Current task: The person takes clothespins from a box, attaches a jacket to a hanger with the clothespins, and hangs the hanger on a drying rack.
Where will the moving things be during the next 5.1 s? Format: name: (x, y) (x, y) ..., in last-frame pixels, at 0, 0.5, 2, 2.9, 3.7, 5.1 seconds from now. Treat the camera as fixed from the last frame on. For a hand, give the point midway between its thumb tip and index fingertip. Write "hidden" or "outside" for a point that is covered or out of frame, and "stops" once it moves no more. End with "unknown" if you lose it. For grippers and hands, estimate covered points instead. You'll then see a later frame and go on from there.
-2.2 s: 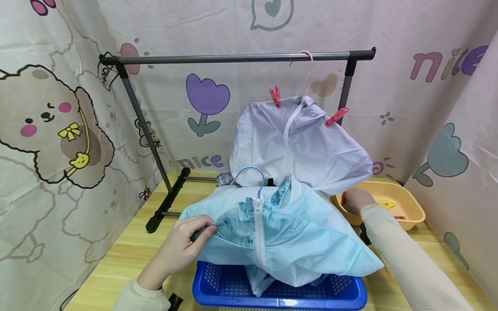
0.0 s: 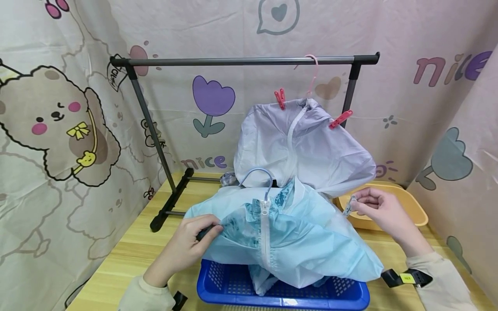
gray clothespin: (349, 206) (344, 211) (317, 223) (310, 225) stops
right hand: (350, 202) (346, 210) (322, 224) (314, 226) (310, 227) (307, 240)

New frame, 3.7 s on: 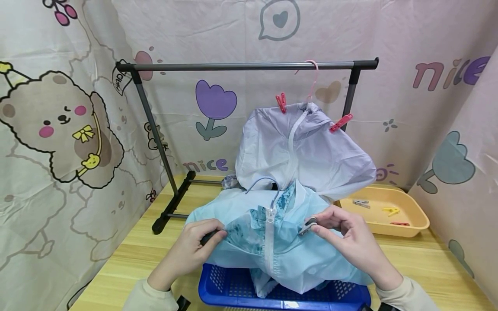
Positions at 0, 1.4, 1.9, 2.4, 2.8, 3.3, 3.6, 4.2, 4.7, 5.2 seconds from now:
blue hanger: (272, 205) (272, 208) (273, 203) (279, 200) (284, 199) stops
gray clothespin: (307, 227) (308, 227) (312, 223) (318, 221) (322, 222) stops
right hand: (311, 229) (308, 241) (314, 239) (321, 237) (324, 239) (326, 239) (333, 227) (355, 205) (359, 197) (360, 195)

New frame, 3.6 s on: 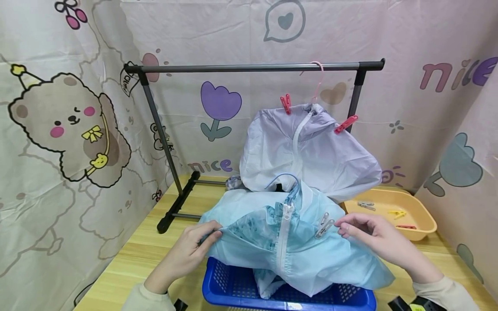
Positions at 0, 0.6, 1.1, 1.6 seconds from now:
right hand: (338, 229) (360, 207) (364, 199) (365, 197)

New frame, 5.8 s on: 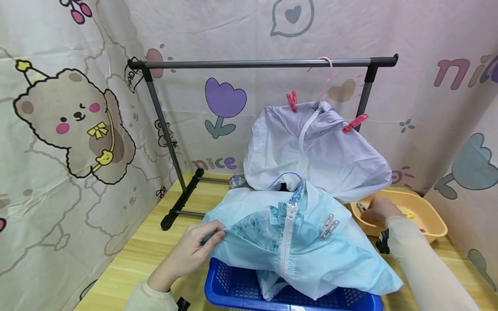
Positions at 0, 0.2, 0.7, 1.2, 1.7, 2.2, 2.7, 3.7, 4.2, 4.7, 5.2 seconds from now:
gray clothespin: (363, 207) (362, 208) (364, 207) (365, 208) (366, 209) (364, 208) (366, 210) (369, 217) (363, 219) (357, 223) (355, 224)
right hand: (365, 220) (365, 218) (368, 214) (369, 211) (369, 211) (366, 212) (368, 214) (370, 219) (367, 221) (359, 226) (356, 228)

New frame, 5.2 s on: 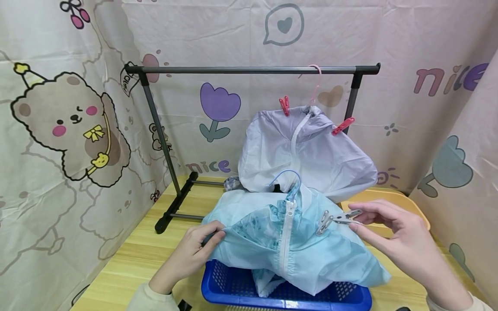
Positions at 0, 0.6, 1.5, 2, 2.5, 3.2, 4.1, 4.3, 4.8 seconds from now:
gray clothespin: (346, 218) (328, 222) (298, 219) (287, 217) (281, 217) (270, 216) (266, 216) (265, 217) (263, 219)
right hand: (347, 221) (329, 225) (299, 222) (287, 219) (279, 219) (267, 219) (260, 217) (260, 219) (257, 221)

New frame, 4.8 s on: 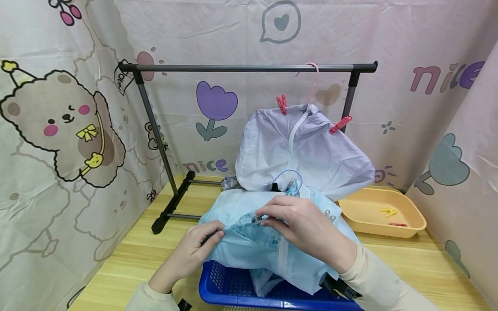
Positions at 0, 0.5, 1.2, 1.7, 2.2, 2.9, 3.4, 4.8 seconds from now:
right hand: (255, 222) (253, 224) (252, 225) (250, 226) (248, 224) (245, 216) (244, 214) (263, 213)

